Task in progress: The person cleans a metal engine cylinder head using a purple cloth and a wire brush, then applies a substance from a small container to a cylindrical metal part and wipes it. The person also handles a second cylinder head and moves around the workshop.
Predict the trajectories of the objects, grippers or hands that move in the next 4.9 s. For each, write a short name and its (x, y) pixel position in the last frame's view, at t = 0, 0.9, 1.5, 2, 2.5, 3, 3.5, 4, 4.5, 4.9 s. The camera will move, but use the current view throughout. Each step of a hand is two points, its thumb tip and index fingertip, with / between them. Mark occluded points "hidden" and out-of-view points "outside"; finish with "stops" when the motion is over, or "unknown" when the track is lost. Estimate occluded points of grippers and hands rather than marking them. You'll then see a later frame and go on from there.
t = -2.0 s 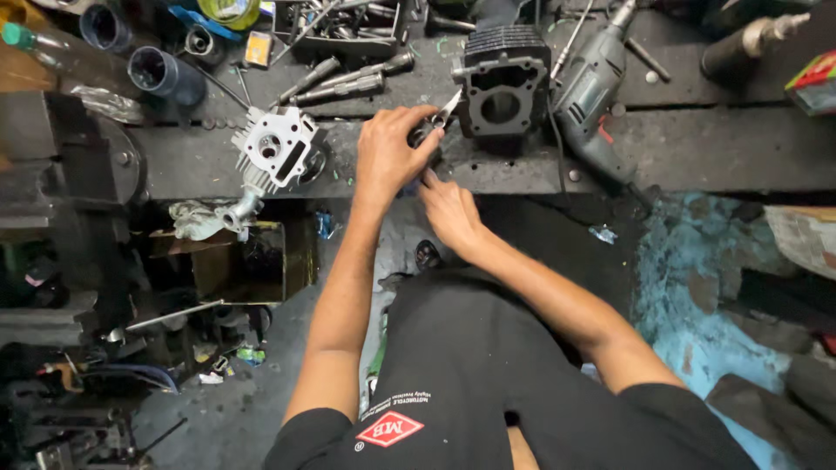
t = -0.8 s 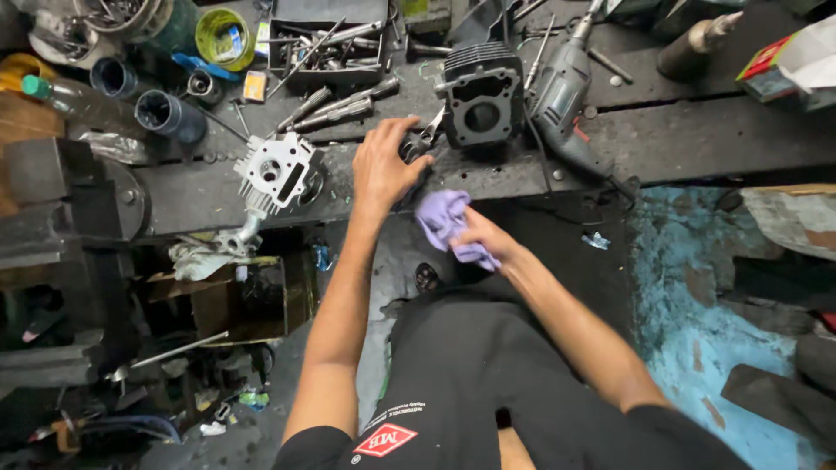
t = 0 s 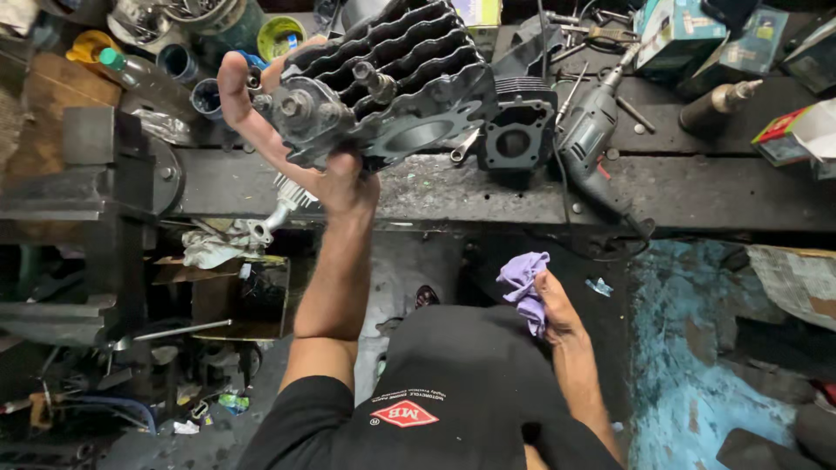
purple cloth: (525, 285) (545, 252) (443, 206) (459, 354) (505, 296) (478, 308) (490, 301) (518, 293) (519, 216) (461, 215)
gray cylinder block with wavy fins: (381, 85) (419, 67) (439, 97) (351, 114) (400, 141) (402, 166) (410, 114) (431, 124) (426, 115) (426, 115)
left hand: (359, 154)/(237, 65) (383, 130)/(327, 33) (364, 216)/(327, 112) (323, 228)/(260, 135) (304, 272)/(271, 162) (319, 320)/(266, 203) (390, 202)/(227, 104) (462, 125)/(447, 32) (480, 191)/(490, 145) (456, 217)/(470, 195)
right hand: (539, 271)/(518, 266) (538, 249)/(555, 232) (486, 224)/(494, 180) (499, 384)/(467, 348) (500, 318)/(490, 307) (470, 333)/(453, 315) (482, 317)/(473, 312) (515, 301)/(506, 296) (504, 243)/(503, 215) (465, 246)/(462, 184)

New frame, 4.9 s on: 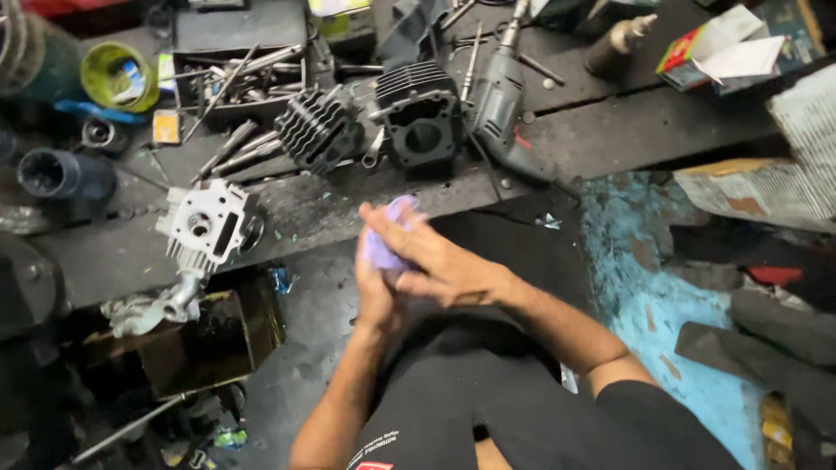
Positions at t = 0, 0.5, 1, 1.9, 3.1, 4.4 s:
purple cloth: (388, 238) (186, 265) (204, 247) stops
black cylinder block with straight fins: (419, 117) (419, 117) (419, 117) (438, 141) (479, 253) (501, 256)
grimy squeeze bottle with nozzle: (617, 47) (619, 40) (592, 122) (765, 274) (601, 293) (613, 337)
left hand: (382, 245)/(391, 214) (206, 245)/(191, 265) (344, 194)/(328, 169) (456, 160)/(451, 103) (465, 251)/(422, 196) (481, 259)/(440, 205)
right hand: (398, 282)/(374, 219) (591, 63)/(583, 46) (593, 144)/(587, 97) (742, 317)/(756, 235) (587, 325)/(680, 216) (638, 393)/(694, 267)

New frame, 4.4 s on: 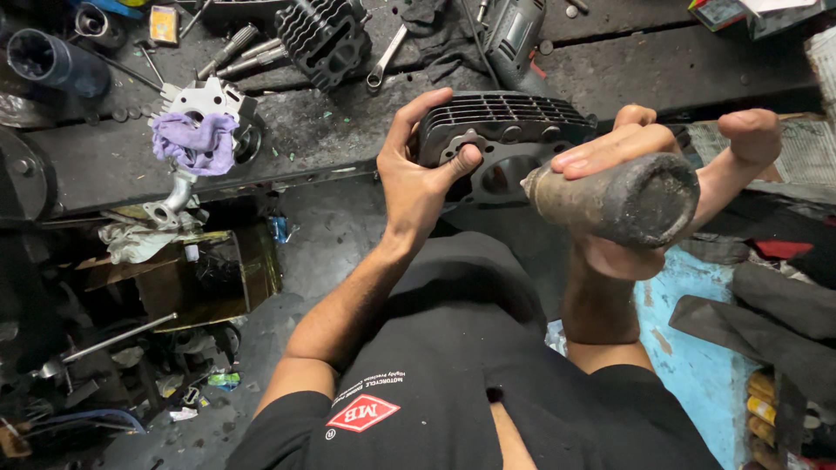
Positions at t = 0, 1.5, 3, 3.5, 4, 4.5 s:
black cylinder block with straight fins: (503, 144) (504, 115) (194, 79) (289, 76) (391, 102) (429, 107)
grimy squeeze bottle with nozzle: (617, 198) (605, 160) outside stops
left hand: (482, 151)/(443, 94) (486, 130)/(443, 65) (114, 257)/outside (322, 150)/(145, 20) (403, 153)/(336, 57) (426, 146)/(432, 82)
right hand: (636, 259)/(717, 126) (632, 205)/(676, 108) (651, 98)/(664, 80) (551, 274)/(553, 267) (538, 235)/(518, 208) (397, 205)/(394, 178)

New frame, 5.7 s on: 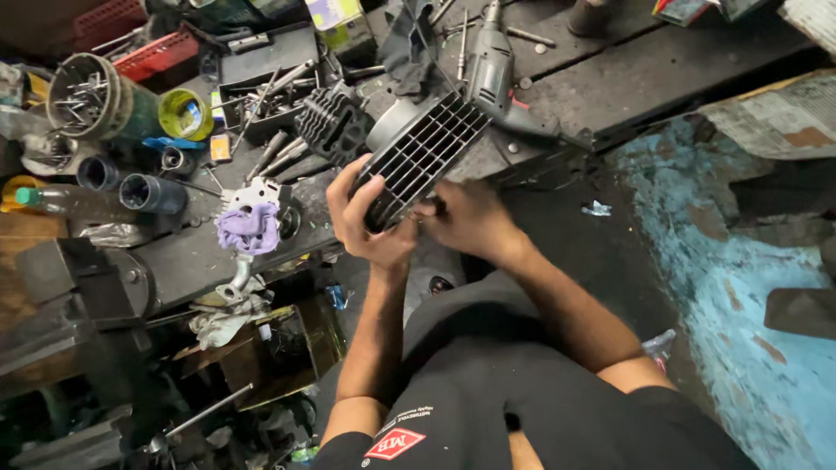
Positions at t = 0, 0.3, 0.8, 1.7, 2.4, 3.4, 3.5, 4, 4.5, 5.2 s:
black cylinder block with straight fins: (418, 157) (405, 157) (414, 156) (419, 158) (413, 275) (379, 273) (379, 267) (386, 269) (370, 258) (438, 140)
left hand: (419, 191)/(373, 173) (424, 186)/(367, 171) (419, 190)/(367, 179) (433, 195)/(373, 177) (373, 222)/(419, 198) (349, 231)/(392, 217) (346, 225)/(388, 209) (357, 223)/(405, 203) (343, 214)/(390, 168) (454, 147)/(454, 101)
right hand: (422, 223)/(421, 206) (435, 221)/(428, 173) (424, 230)/(415, 212) (450, 214)/(436, 178) (484, 289)/(482, 278) (456, 277)/(439, 270) (469, 327)/(432, 301) (438, 342)/(439, 334) (461, 299)/(416, 272) (550, 176)/(546, 145)

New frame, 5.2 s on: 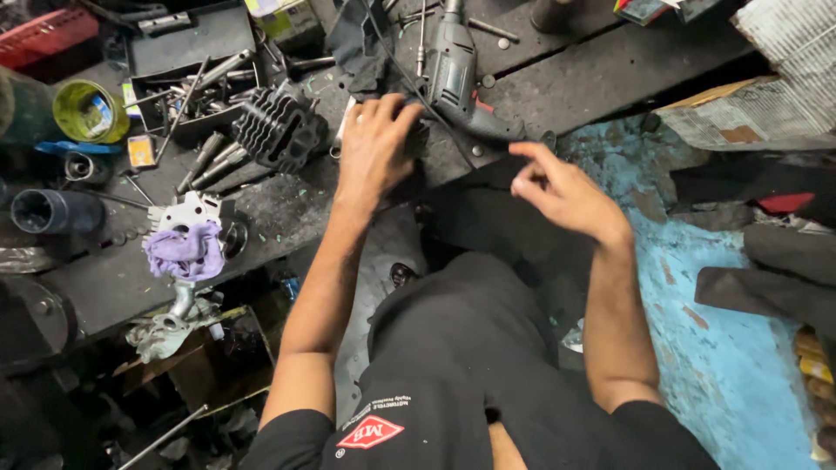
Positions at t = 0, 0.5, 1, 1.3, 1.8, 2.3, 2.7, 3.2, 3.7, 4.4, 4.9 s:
gray cylinder block with wavy fins: (280, 128) (280, 128) (299, 113) (273, 135) (361, 232) (396, 255) (400, 260) (409, 248) (408, 247) (416, 250) (422, 248)
black cylinder block with straight fins: (400, 146) (377, 150) stops
grimy squeeze bottle with nozzle: (553, 14) outside (533, 35) (507, 105) (404, 280) (398, 366) (437, 365) (546, 409) (451, 324) (467, 327) (473, 320)
left hand: (417, 155)/(416, 107) (340, 123)/(320, 95) (318, 119)/(269, 78) (293, 143)/(234, 95) (302, 264)/(288, 213) (353, 287)/(334, 224) (360, 294)/(338, 231) (369, 278)/(344, 224) (379, 274)/(352, 222) (390, 278)/(361, 225) (393, 271)/(368, 223)
right hand: (518, 189)/(513, 155) (527, 17)/(526, 2) (550, 46)/outside (532, 105)/(555, 46) (441, 308)/(469, 169) (464, 414)/(473, 267) (470, 403)/(507, 274) (453, 362)/(524, 227) (458, 333)/(526, 227) (491, 342)/(531, 245) (493, 334)/(536, 240)

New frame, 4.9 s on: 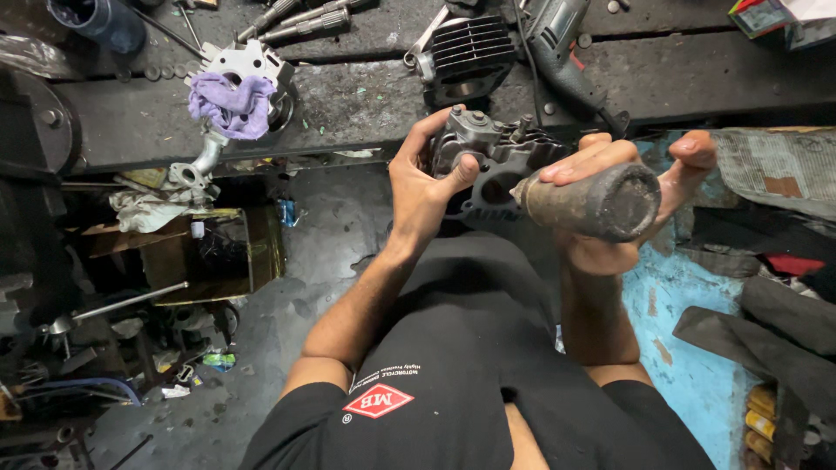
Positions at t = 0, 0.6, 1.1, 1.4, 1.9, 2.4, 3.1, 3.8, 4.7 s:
gray cylinder block with wavy fins: (491, 163) (490, 163) (500, 155) (500, 134) (333, 113) (278, 43) (528, 25) (482, 60) (483, 76)
grimy squeeze bottle with nozzle: (592, 201) (581, 200) (590, 189) (612, 167) (713, 2) outside outside stops
left hand: (480, 158)/(457, 109) (479, 159)/(455, 113) (491, 155)/(465, 106) (486, 148)/(458, 89) (395, 194)/(296, 87) (250, 271)/(81, 134) (540, 95)/outside (500, 106)/(458, 32) (497, 125)/(444, 56)
right hand: (595, 229)/(679, 142) (577, 216)/(651, 153) (608, 242)/(655, 151) (622, 217)/(688, 126) (686, 23)/outside (664, 6)/outside (479, 115)/(488, 86) (476, 141)/(468, 99) (478, 159)/(481, 109)

